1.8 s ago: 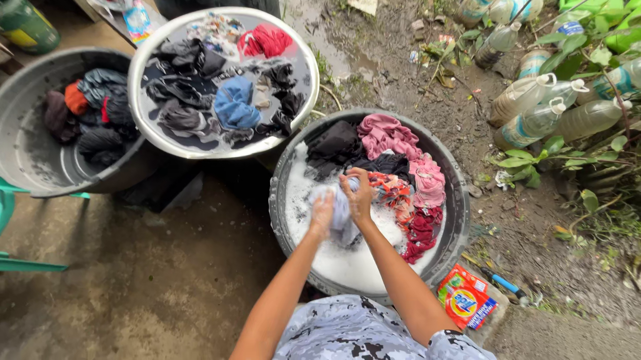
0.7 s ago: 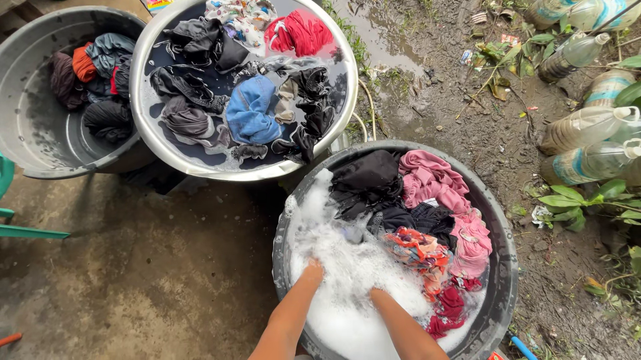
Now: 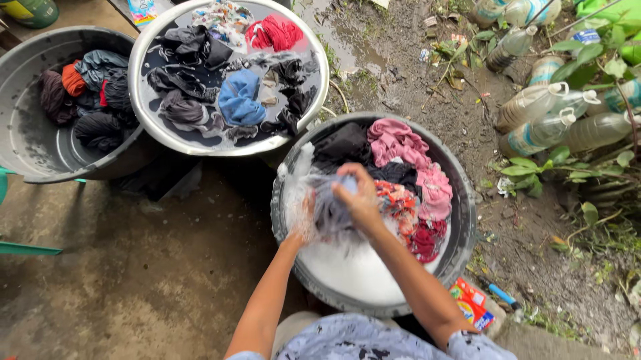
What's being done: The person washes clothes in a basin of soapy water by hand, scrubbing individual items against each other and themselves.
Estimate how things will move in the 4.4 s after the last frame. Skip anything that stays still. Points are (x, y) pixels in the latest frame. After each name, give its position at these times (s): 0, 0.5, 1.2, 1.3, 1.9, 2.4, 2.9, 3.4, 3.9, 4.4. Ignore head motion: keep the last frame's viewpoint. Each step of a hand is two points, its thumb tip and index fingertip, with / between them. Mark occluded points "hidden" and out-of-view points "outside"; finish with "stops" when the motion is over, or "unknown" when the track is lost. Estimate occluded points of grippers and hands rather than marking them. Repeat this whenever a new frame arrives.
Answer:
light blue garment with black trim: (334, 208) (368, 188) (355, 216) (352, 212) (344, 217) (344, 202) (332, 212) (345, 234) (358, 193) (352, 191)
left hand: (319, 198)/(314, 194) (313, 178)/(305, 163) (350, 217)/(340, 200) (340, 205)/(330, 192) (333, 198)/(332, 199) (298, 220)/(334, 200) (322, 215)/(315, 185) (354, 275)/(367, 283) (370, 219)/(366, 195) (323, 164)/(332, 168)
right hand: (333, 187)/(340, 174) (442, 174)/(453, 167) (343, 205)/(338, 200) (355, 202)/(348, 193) (380, 190)/(368, 183) (384, 189)/(370, 179) (368, 217)/(353, 204) (346, 212)/(326, 210) (392, 181)/(375, 170) (366, 197)/(376, 187)

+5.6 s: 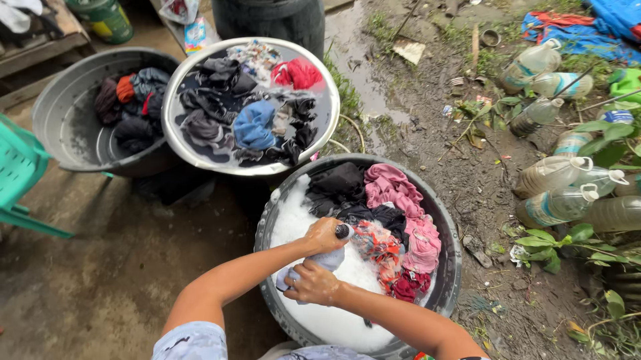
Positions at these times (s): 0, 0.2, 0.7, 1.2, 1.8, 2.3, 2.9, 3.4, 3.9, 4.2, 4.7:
light blue garment with black trim: (319, 262) (318, 268) (304, 234) (256, 163) (250, 156) (260, 155) (246, 153) stops
orange and white floral garment: (379, 248) (379, 248) (379, 248) (379, 248) (379, 248) (379, 248) (379, 248) (379, 248) (379, 248) (363, 265) (381, 249)
left hand: (348, 242)/(346, 236) (343, 249)/(340, 242) (289, 217)/(298, 221) (241, 161)/(227, 156) (268, 175)/(260, 166) (264, 164)/(254, 154) (277, 181)/(267, 165) (324, 241)/(330, 224) (331, 275)/(340, 260) (330, 290)/(339, 265) (325, 275)/(325, 261)
right hand: (296, 297)/(293, 294) (299, 303)/(296, 302) (329, 221)/(336, 218) (289, 161)/(296, 153) (275, 177)/(275, 159) (293, 177)/(284, 165) (291, 184)/(290, 168) (358, 269)/(366, 238) (354, 284)/(356, 283) (363, 247)/(361, 247) (403, 235)/(398, 226)

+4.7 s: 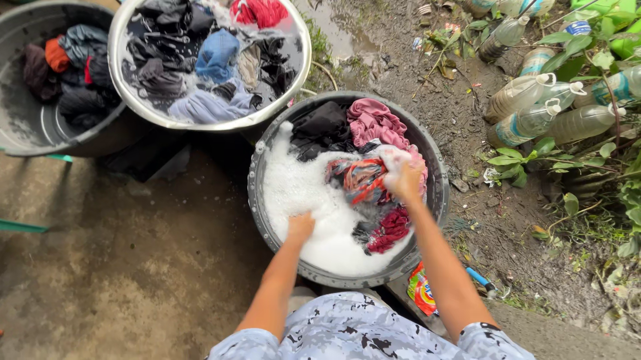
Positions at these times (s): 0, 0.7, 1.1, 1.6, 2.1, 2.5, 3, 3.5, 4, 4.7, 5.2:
dark navy garment: hidden (313, 189) (317, 205) (326, 192) (327, 185) (312, 192) (309, 189) (306, 190) (302, 195) (309, 201) (311, 206)
orange and white floral garment: (367, 177) (387, 180) stops
left hand: (313, 219)/(311, 206) (288, 163)/(296, 151) (313, 172)/(313, 168) (268, 167)/(264, 161) (336, 226)/(334, 202) (280, 192)/(280, 182) (314, 205)/(296, 200) (314, 192)/(313, 194) (293, 186)/(312, 188) (303, 192)/(306, 204) (287, 202)/(295, 197)
right hand: (384, 166)/(378, 158) (320, 237)/(323, 203) (325, 196)/(323, 186) (366, 179)/(372, 176) (353, 165)/(362, 154) (338, 178)/(337, 156) (358, 204)/(340, 184) (348, 212)/(335, 189) (293, 219)/(290, 207) (313, 176)/(326, 166) (347, 161)/(348, 170)

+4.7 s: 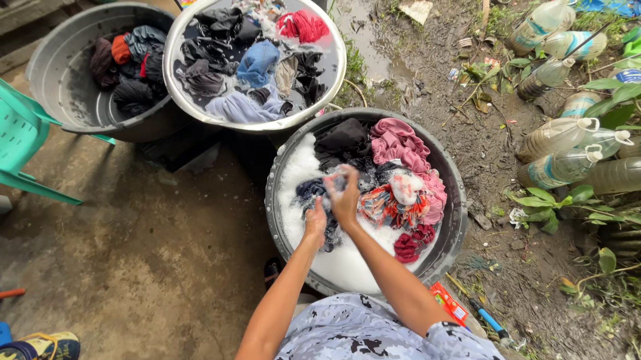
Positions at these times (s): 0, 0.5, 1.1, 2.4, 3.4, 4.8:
left hand: (318, 196)/(319, 209) (301, 202)/(309, 199) (278, 194)/(280, 193) (309, 191)/(309, 202) (310, 193)/(311, 201) (327, 195)/(327, 203)
right hand: (328, 180)/(342, 172) (365, 172)/(364, 182) (346, 206)/(341, 190) (322, 179)/(325, 182) (336, 206)/(337, 205) (346, 157)/(345, 170)

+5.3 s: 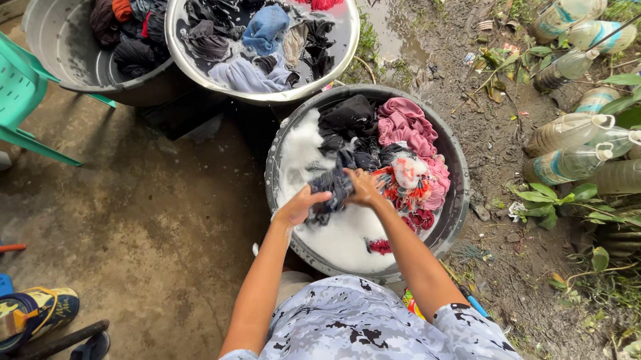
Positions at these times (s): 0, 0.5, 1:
dark navy garment: (330, 190) (333, 178) (327, 176)
left hand: (327, 195)/(330, 186) (311, 170)/(330, 161) (314, 166)/(326, 175)
right hand: (342, 199)/(342, 173) (298, 189)/(308, 190) (310, 189)/(316, 182)

